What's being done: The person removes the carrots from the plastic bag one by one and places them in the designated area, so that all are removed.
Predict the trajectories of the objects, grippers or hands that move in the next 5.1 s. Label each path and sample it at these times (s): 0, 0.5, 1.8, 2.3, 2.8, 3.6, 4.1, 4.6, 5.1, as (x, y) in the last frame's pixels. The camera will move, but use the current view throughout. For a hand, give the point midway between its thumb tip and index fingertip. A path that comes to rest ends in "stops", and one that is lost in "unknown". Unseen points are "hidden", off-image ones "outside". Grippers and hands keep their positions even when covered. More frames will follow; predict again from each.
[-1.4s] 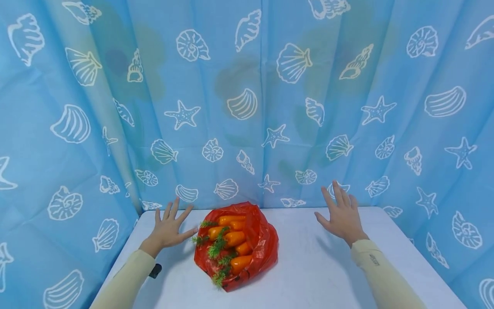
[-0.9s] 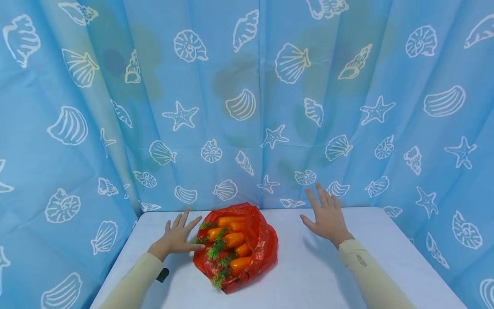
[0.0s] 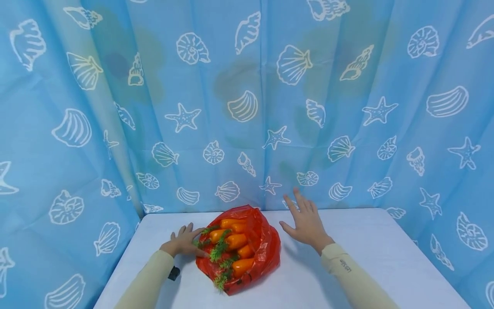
orange toy carrot with green top: (237, 241) (237, 241) (237, 241) (237, 241) (237, 241) (238, 241) (237, 244) (237, 237) (237, 225)
right hand: (285, 208) (273, 209) (248, 220) (236, 229) (230, 230) (236, 238) (236, 242) (235, 234) (236, 210)

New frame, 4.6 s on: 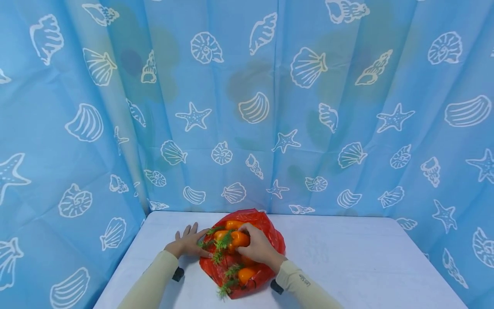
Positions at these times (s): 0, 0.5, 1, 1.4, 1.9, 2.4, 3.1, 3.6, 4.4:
orange toy carrot with green top: (242, 239) (243, 228) (244, 220) (242, 218) (261, 211) (279, 208) (297, 210) (300, 218) (298, 228)
right hand: (241, 236) (242, 213) (244, 205) (244, 204) (260, 198) (275, 195) (297, 203) (300, 214) (299, 224)

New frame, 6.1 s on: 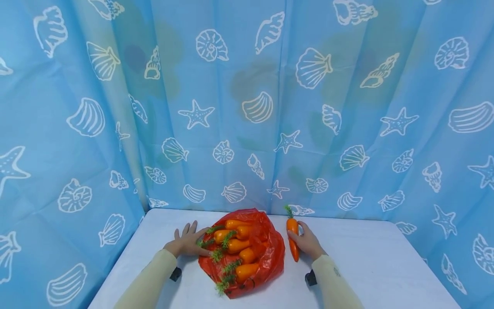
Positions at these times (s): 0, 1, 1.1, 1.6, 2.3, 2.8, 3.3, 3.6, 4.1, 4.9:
right hand: (296, 225) (295, 228) (295, 228) (295, 228) (303, 224) (297, 216) (284, 214) (278, 214) (271, 215) (257, 215)

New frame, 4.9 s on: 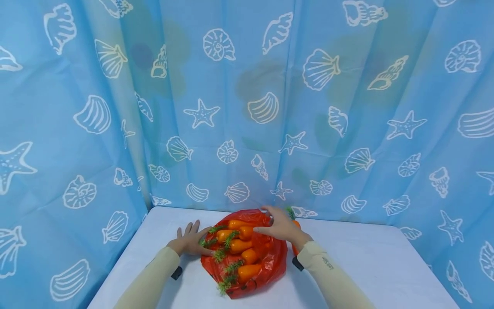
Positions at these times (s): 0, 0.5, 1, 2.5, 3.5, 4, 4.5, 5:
orange toy carrot with green top: (246, 233) (246, 233) (246, 233) (248, 234) (243, 233) (243, 221) (244, 211) (250, 207)
right hand: (260, 216) (251, 217) (246, 224) (249, 230) (243, 231) (240, 219) (241, 208) (248, 201)

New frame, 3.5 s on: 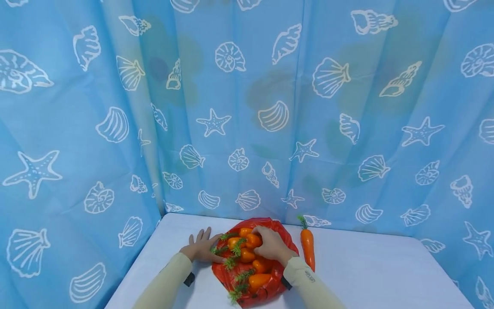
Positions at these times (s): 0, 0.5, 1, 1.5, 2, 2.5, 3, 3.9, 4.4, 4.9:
orange toy carrot with green top: (254, 240) (254, 228) (255, 218) (260, 214) (269, 215) (276, 218) (285, 215) (301, 220) (310, 222) (317, 227)
right hand: (254, 238) (251, 226) (252, 214) (258, 208) (266, 208) (273, 206) (283, 205) (298, 206) (308, 209) (315, 213)

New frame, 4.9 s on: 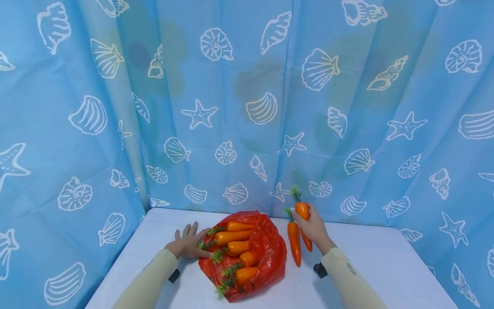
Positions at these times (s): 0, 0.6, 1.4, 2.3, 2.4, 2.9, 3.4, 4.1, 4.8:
orange toy carrot with green top: (304, 221) (311, 223) (312, 229) (308, 235) (308, 236) (309, 239) (308, 239) (309, 243) (309, 243)
right hand: (302, 206) (310, 209) (313, 220) (311, 228) (311, 229) (312, 230) (311, 229) (316, 219) (294, 217)

